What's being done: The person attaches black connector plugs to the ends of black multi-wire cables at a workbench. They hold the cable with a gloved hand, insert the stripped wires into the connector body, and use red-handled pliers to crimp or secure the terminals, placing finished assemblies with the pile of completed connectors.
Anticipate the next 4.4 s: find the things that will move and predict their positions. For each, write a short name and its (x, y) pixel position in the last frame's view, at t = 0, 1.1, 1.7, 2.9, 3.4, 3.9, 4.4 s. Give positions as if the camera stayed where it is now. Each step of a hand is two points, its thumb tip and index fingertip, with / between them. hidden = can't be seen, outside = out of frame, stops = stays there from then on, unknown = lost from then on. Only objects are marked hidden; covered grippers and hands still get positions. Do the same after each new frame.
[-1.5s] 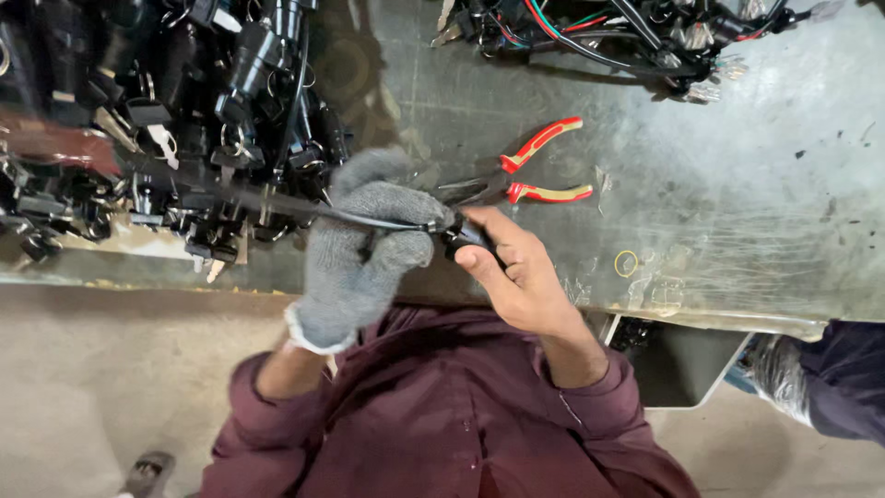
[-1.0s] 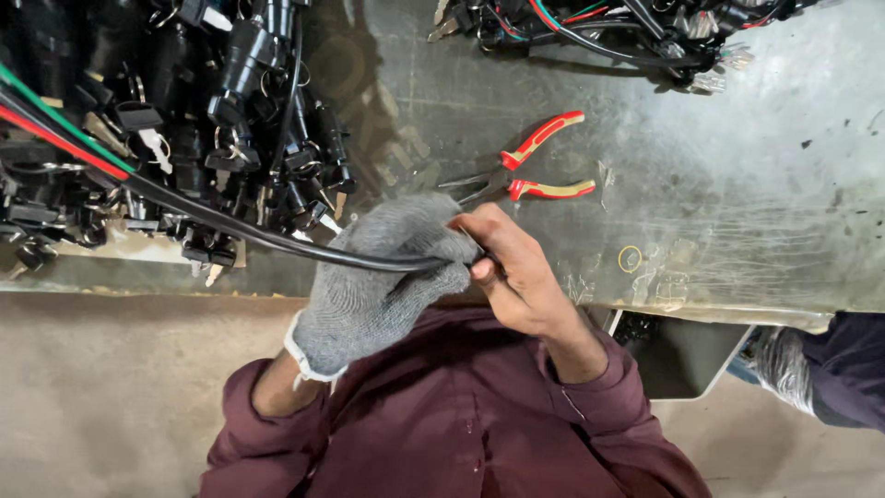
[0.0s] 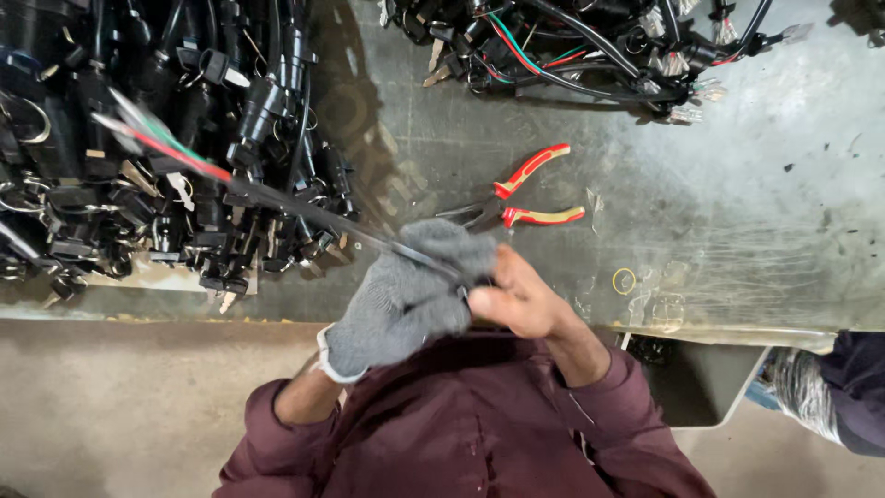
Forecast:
red and yellow pliers: (505, 203) (578, 213) (493, 265) (480, 296) (475, 242) (507, 197) (507, 197)
black key switch with cable: (390, 248) (497, 230) (504, 228) (496, 244) (436, 217) hidden hidden
left hand: (471, 325)/(468, 307) (465, 298)/(476, 261) (470, 330)/(454, 228) (461, 348)/(454, 268) (414, 289)/(393, 219) (346, 217)/(281, 138) (477, 308)/(484, 284)
right hand: (474, 302)/(431, 257) (507, 242)/(518, 216) (452, 257)/(485, 245) (445, 284)/(476, 273) (452, 258)/(484, 224) (521, 35)/(534, 26) (557, 227)/(591, 201)

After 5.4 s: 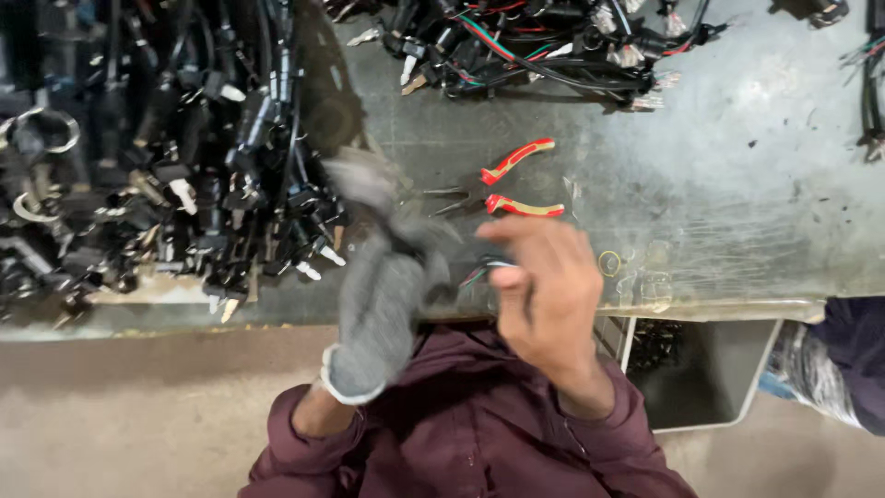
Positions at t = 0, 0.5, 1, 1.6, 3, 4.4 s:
red and yellow pliers: (489, 191) (489, 191) (489, 191) (489, 191) (489, 191) (487, 248)
black key switch with cable: (422, 252) (546, 305) (394, 236) (398, 264) (429, 183) (488, 212)
left hand: (440, 286)/(449, 245) (521, 323)/(528, 305) (459, 226)/(447, 197) (471, 254)/(439, 177) (464, 239)/(473, 219) (425, 287)/(428, 245)
right hand: (494, 283)/(494, 274) (809, 234)/(726, 233) (481, 248)/(477, 209) (495, 259)/(477, 214) (470, 258)/(459, 222) (471, 245)/(485, 223)

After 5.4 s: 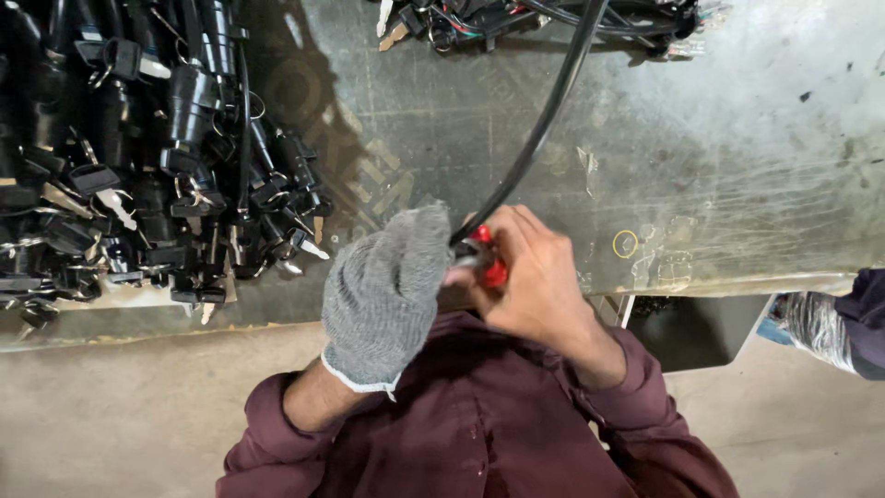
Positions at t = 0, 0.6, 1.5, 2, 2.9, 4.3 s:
red and yellow pliers: (484, 257) (499, 244) (501, 155) stops
black key switch with cable: (501, 195) (525, 212) (273, 135) stops
black key switch with cable: hidden hidden (477, 218) (377, 348) (583, 366) (381, 241)
left hand: (432, 276)/(436, 215) (466, 294)/(453, 202) (457, 239)/(434, 178) (431, 243)/(453, 224) (536, 390)/(542, 349) (462, 257)/(428, 198)
right hand: (461, 266)/(485, 235) (455, 244)/(478, 215) (518, 185)/(511, 185) (444, 311)/(431, 286) outside/(819, 363) (476, 249)/(472, 210)

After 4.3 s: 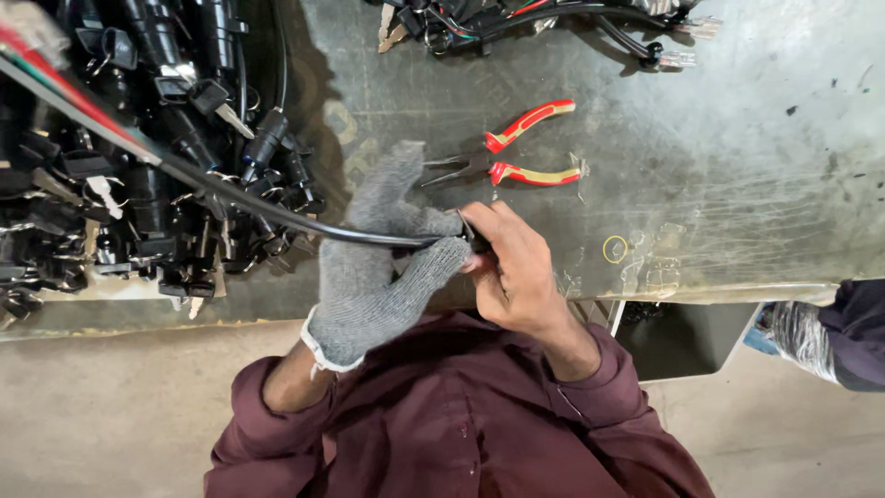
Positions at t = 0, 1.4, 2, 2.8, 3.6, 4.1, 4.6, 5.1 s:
red and yellow pliers: (495, 158) (495, 158) (508, 241) (487, 254) (487, 264) (472, 265) (473, 209) (492, 168)
black key switch with cable: (373, 239) (390, 154) (495, 208) (492, 199) (511, 212) (524, 290) (410, 199) hidden
left hand: (454, 257)/(422, 198) (425, 214)/(436, 170) (441, 289)/(461, 241) (456, 283)/(436, 205) (428, 281)/(434, 232) (457, 358)/(479, 261) (376, 266)/(364, 210) (357, 207)/(295, 115)
right hand: (468, 250)/(465, 211) (431, 267)/(474, 175) (468, 232)/(472, 211) (463, 250)/(473, 224) (474, 278)/(484, 246) (427, 276)/(461, 257) (448, 227)/(486, 190) (532, 43)/(506, 20)

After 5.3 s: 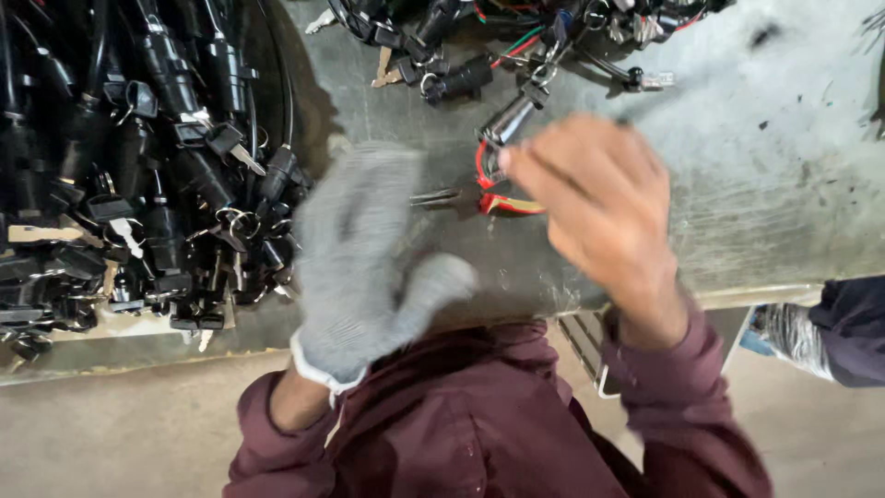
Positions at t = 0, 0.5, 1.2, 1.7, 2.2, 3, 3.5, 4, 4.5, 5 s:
black key switch with cable: (553, 169) (531, 308) (479, 246) (433, 345) (293, 336) (573, 330) (265, 258) (329, 301) (340, 287) (375, 225)
black key switch with thin cable: hidden (556, 70) (492, 138) (492, 138) (492, 138) (471, 162) (484, 244) (469, 213) stops
left hand: (463, 278)/(414, 181) (503, 347)/(504, 285) (491, 353)/(487, 310) (427, 260)/(440, 219) (452, 364)/(453, 310) (511, 365)/(516, 351) (331, 306)/(352, 278) (397, 298)/(382, 267) (426, 299)/(401, 243) (447, 299)/(425, 231)
right hand: (546, 178)/(523, 160) (537, 299)/(535, 290) (534, 266)/(488, 235) (415, 444)/(404, 422) (440, 357)/(438, 298) outside/(805, 229) (396, 359)/(400, 307) (437, 294)/(427, 247) (449, 289)/(421, 251) (445, 290)/(432, 293)

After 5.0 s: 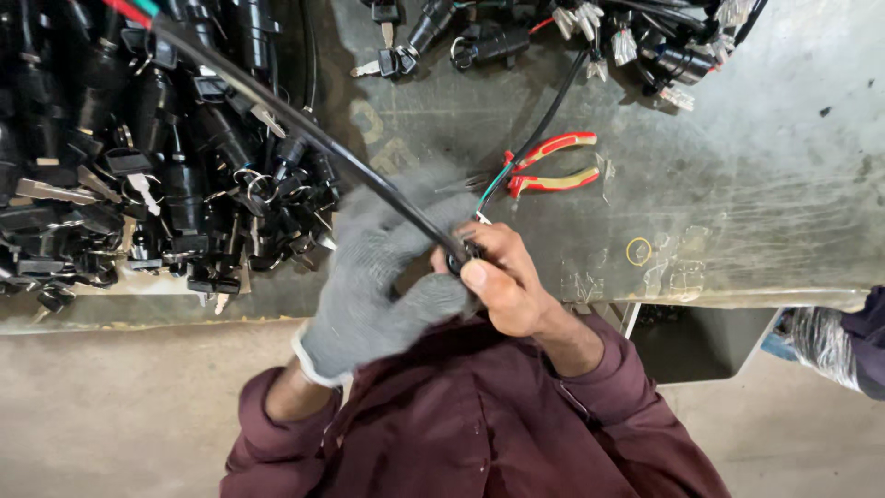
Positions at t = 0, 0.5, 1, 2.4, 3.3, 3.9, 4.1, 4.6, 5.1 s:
red and yellow pliers: (514, 173) (514, 173) (514, 173) (521, 229) (506, 252) (528, 254) (517, 236) (680, 146) (680, 146)
black key switch with cable: (394, 198) (360, 322) (384, 155) (504, 207) (515, 198) (550, 226) (529, 191) (309, 259) (348, 94)
black key switch with thin cable: (491, 190) (491, 190) (491, 190) (491, 190) (491, 190) (491, 190) (491, 190) (514, 194) (530, 251)
left hand: (464, 280)/(446, 206) (441, 344)/(446, 311) (394, 232)/(388, 172) (475, 305)/(471, 211) (449, 262)/(459, 217) (493, 305)/(497, 218) (483, 263)/(469, 180) (379, 344)/(384, 268) (466, 237)/(438, 172)
right hand: (463, 270)/(449, 273) (446, 323)/(402, 292) (442, 265)/(454, 187) (473, 233)/(501, 211) (493, 266)/(509, 240) (468, 242)/(508, 228) (505, 232)/(521, 212) (530, 159)/(520, 136) (543, 233)/(536, 217)

